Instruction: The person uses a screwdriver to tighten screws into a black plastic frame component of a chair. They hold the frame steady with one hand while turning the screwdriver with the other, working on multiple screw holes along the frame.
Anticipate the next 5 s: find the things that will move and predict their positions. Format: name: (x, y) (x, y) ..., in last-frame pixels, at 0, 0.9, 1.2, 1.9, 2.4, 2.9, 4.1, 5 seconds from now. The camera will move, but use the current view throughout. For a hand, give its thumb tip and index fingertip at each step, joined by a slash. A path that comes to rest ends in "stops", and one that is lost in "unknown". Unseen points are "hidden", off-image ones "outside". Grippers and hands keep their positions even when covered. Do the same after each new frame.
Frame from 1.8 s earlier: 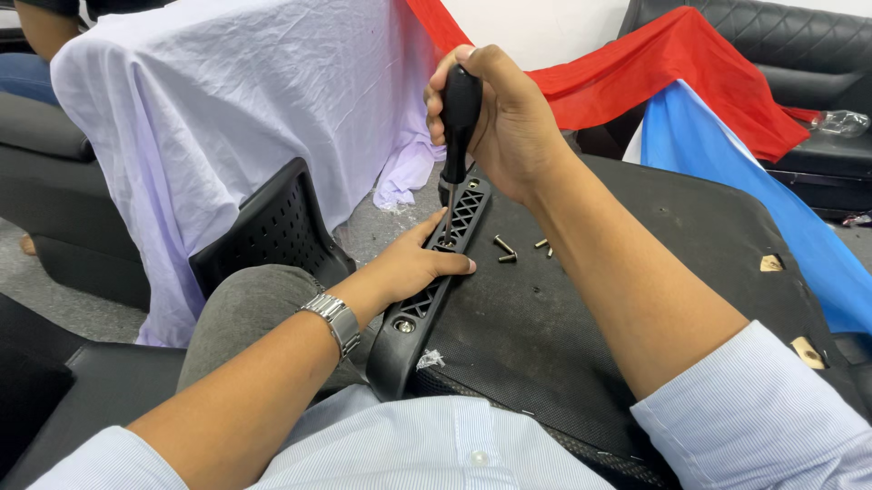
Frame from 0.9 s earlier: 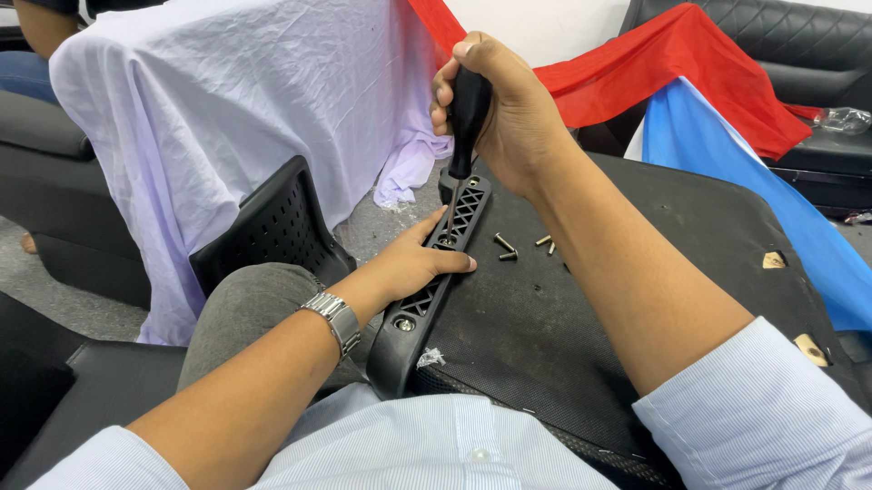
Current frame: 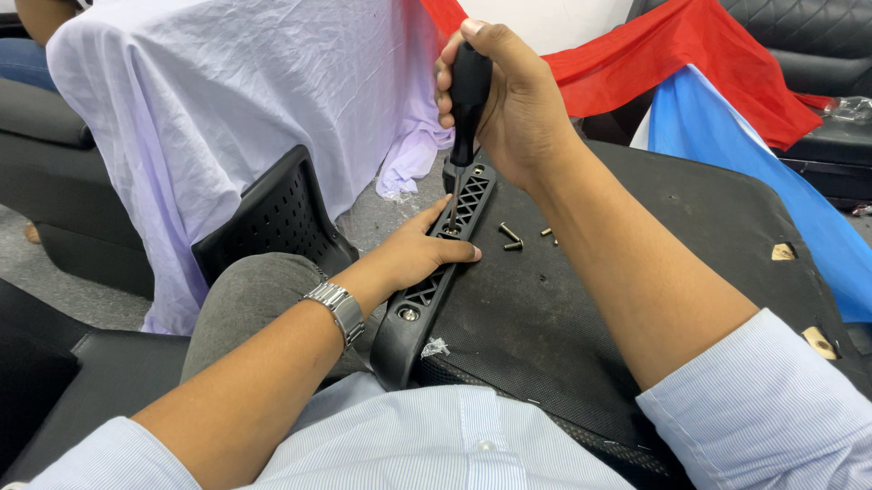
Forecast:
right hand: (477, 27)/(450, 66) (465, 29)/(438, 75) (464, 26)/(453, 57) (485, 27)/(469, 59) (485, 21)/(450, 70) (486, 27)/(472, 62) (469, 23)/(457, 58) (460, 27)/(460, 52)

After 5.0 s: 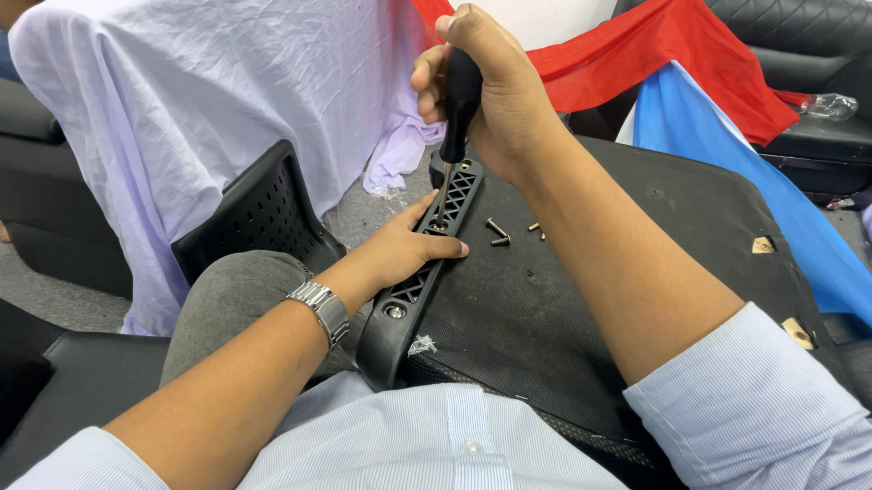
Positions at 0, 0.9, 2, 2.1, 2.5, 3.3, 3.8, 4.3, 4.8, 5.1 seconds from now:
right hand: (449, 18)/(448, 45) (464, 14)/(441, 53) (461, 14)/(442, 53) (464, 17)/(450, 50) (476, 18)/(458, 50) (452, 23)/(455, 53) (463, 30)/(444, 66) (471, 21)/(445, 69) (467, 22)/(442, 66) (462, 19)/(457, 56)

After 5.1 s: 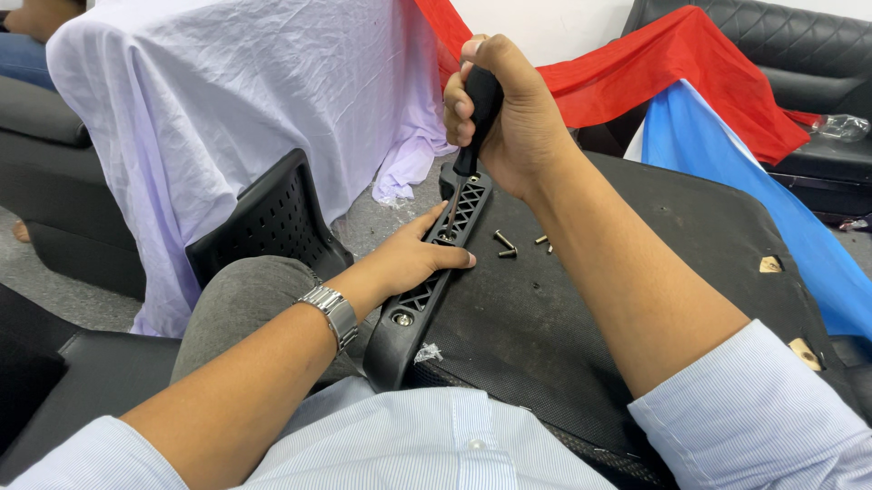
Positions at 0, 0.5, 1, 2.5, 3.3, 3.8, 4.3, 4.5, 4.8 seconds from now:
right hand: (477, 39)/(471, 72) (479, 40)/(457, 79) (461, 40)/(463, 70) (482, 40)/(454, 77) (482, 36)/(452, 76) (465, 35)/(454, 59) (489, 33)/(454, 63) (483, 38)/(459, 60) (480, 31)/(464, 56)

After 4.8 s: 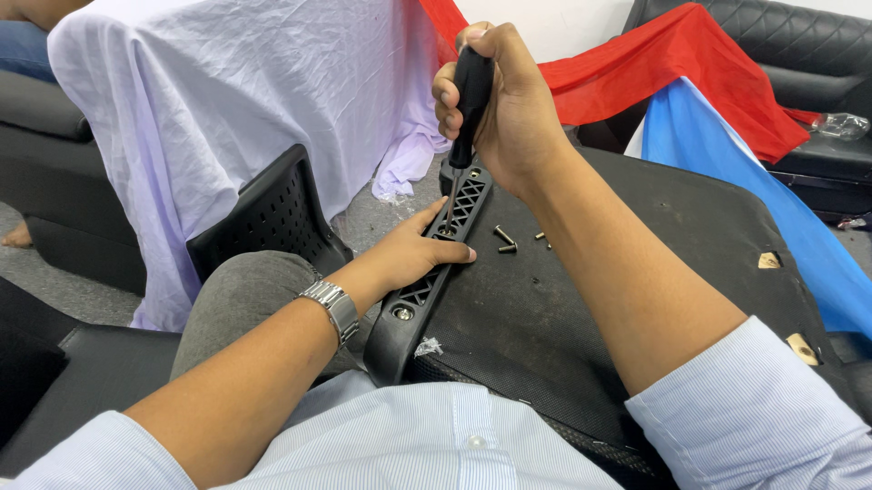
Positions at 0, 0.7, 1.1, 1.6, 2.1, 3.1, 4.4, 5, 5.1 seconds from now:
right hand: (481, 28)/(465, 53) (478, 32)/(461, 58) (501, 22)/(456, 68) (489, 40)/(475, 57) (491, 31)/(450, 70) (490, 34)/(457, 71) (488, 37)/(469, 70) (486, 35)/(469, 64) (483, 37)/(471, 63)

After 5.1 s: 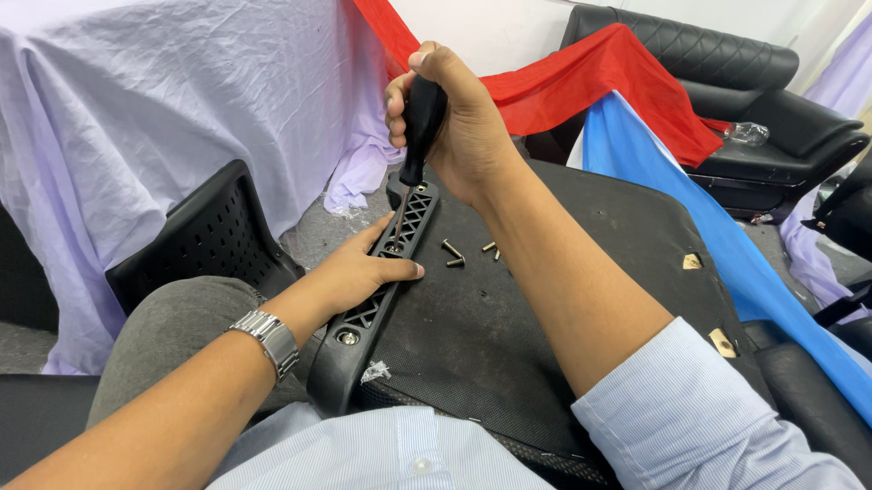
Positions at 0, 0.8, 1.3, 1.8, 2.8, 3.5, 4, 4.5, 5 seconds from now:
right hand: (422, 53)/(413, 78) (434, 53)/(410, 92) (416, 54)/(404, 75) (437, 49)/(411, 83) (438, 53)/(407, 83) (425, 45)/(392, 76) (405, 51)/(404, 83) (417, 49)/(392, 93) (391, 52)/(394, 81)

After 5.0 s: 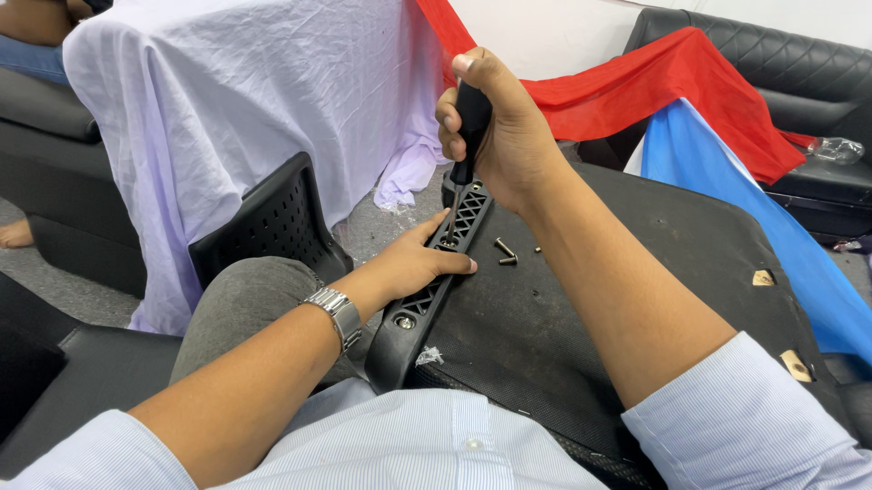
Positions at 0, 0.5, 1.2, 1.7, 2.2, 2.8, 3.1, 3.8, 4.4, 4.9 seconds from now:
right hand: (466, 53)/(463, 81) (493, 45)/(467, 78) (493, 45)/(458, 77) (482, 50)/(472, 72) (493, 51)/(462, 84) (488, 52)/(474, 79) (483, 51)/(472, 77) (503, 57)/(475, 79) (481, 59)/(486, 80) (497, 56)/(468, 85)

